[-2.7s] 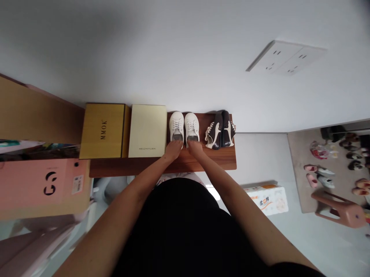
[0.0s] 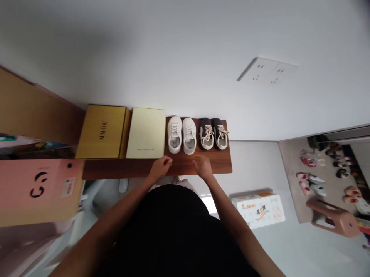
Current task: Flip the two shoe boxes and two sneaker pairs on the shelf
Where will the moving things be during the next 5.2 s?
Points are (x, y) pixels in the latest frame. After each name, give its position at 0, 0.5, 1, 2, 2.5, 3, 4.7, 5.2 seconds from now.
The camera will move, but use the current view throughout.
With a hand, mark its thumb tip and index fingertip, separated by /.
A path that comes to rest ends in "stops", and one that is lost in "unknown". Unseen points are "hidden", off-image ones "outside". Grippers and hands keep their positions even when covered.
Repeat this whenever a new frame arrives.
yellow shoe box: (103, 132) (102, 133) (64, 134) (111, 135) (111, 135) (112, 135) (109, 133) (109, 133)
cream shoe box: (146, 133) (149, 134) (142, 141) (153, 138) (149, 136) stops
left hand: (171, 161)/(171, 164) (99, 157)/(101, 160) (73, 159)/(68, 158) (112, 174)/(121, 165) (90, 146)/(94, 146) (94, 146)/(97, 147) (212, 150)/(211, 148) unknown
right hand: (195, 161)/(195, 158) (155, 157)/(154, 159) (137, 157)/(149, 158) (144, 171)/(140, 167) (121, 154)/(127, 148) (125, 163)/(127, 160) (217, 145)/(219, 144) unknown

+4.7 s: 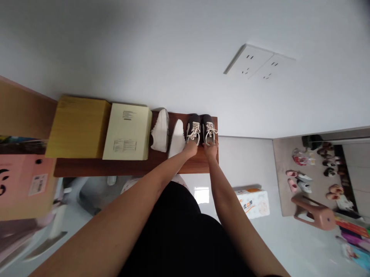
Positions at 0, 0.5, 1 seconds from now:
black sneaker: (194, 130) (195, 134) (196, 137)

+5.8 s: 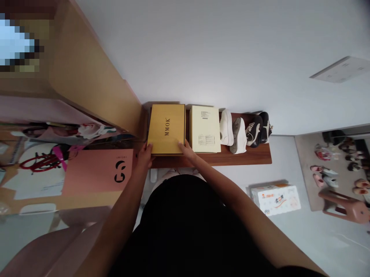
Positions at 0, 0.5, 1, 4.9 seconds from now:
right hand: (179, 141)/(179, 138) (181, 140)/(182, 139) (179, 141)/(184, 134) (217, 144)/(213, 139)

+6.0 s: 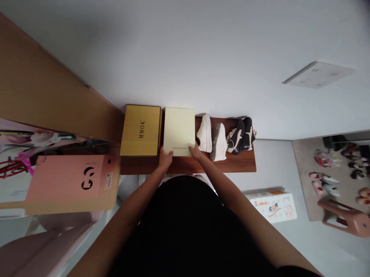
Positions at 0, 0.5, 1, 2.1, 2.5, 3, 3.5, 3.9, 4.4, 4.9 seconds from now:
white sneaker: (219, 142) (219, 142) (217, 142) (218, 131) (216, 131) stops
left hand: (172, 151)/(165, 145) (180, 155)/(173, 145) (208, 151)/(200, 142) (210, 148)/(209, 144) (210, 145)/(207, 143) (207, 145)/(206, 143) (227, 146)/(225, 148) (232, 155)/(230, 149) (236, 152)/(234, 150) (236, 151)/(235, 148)
right hand: (187, 145)/(191, 139) (209, 151)/(209, 149) (215, 160)/(218, 157) (215, 151)/(214, 147) (214, 149)/(214, 145) (213, 148)/(212, 147) (245, 145)/(247, 141) (243, 147)/(246, 146) (245, 147)/(249, 147) (244, 150)/(244, 147)

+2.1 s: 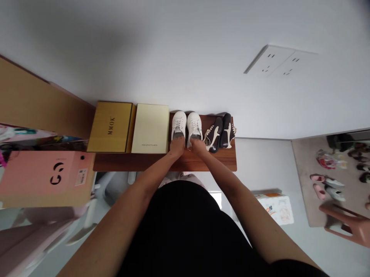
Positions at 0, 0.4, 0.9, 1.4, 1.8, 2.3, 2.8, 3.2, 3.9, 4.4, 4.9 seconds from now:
black sneaker: (214, 135) (214, 135) (214, 135) (214, 135) (213, 134) (212, 132) (210, 130) (209, 130) (210, 128) (209, 132) (209, 132)
left hand: (184, 146)/(184, 142) (183, 143)/(183, 141) (181, 143)/(181, 141) (200, 144)/(199, 146) (210, 154)/(208, 148) (212, 151)/(212, 149) (212, 149)/(212, 146) (211, 146)/(212, 145) (217, 143)/(215, 143) (156, 158)/(153, 164) (103, 148)/(103, 150)
right hand: (189, 149)/(189, 146) (188, 147)/(190, 143) (188, 146)/(188, 145) (221, 144)/(224, 139) (221, 145)/(225, 144) (223, 146)/(227, 145) (223, 148)/(223, 146) (220, 146)/(221, 143) (220, 142)/(222, 140) (188, 160)/(189, 162) (158, 147)/(159, 150)

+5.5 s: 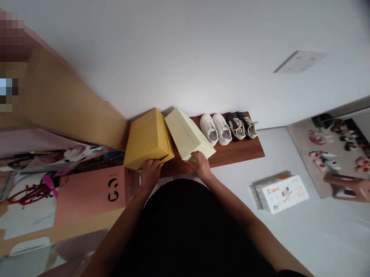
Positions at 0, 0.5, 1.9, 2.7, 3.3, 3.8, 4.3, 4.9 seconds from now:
yellow shoe box: (148, 139) (158, 140) stops
black sneaker: (248, 125) (248, 125) (248, 125) (248, 125) (256, 119) (251, 120) stops
left hand: (162, 165)/(160, 164) (163, 171)/(169, 169) (220, 138)/(220, 140) (216, 138)/(210, 132) unknown
right hand: (186, 160)/(190, 157) (188, 163)/(186, 164) (218, 138)/(218, 138) (232, 139)/(230, 139) (257, 129)/(257, 131) (255, 130)/(255, 132) (255, 141)/(255, 140) (192, 155)/(191, 155)

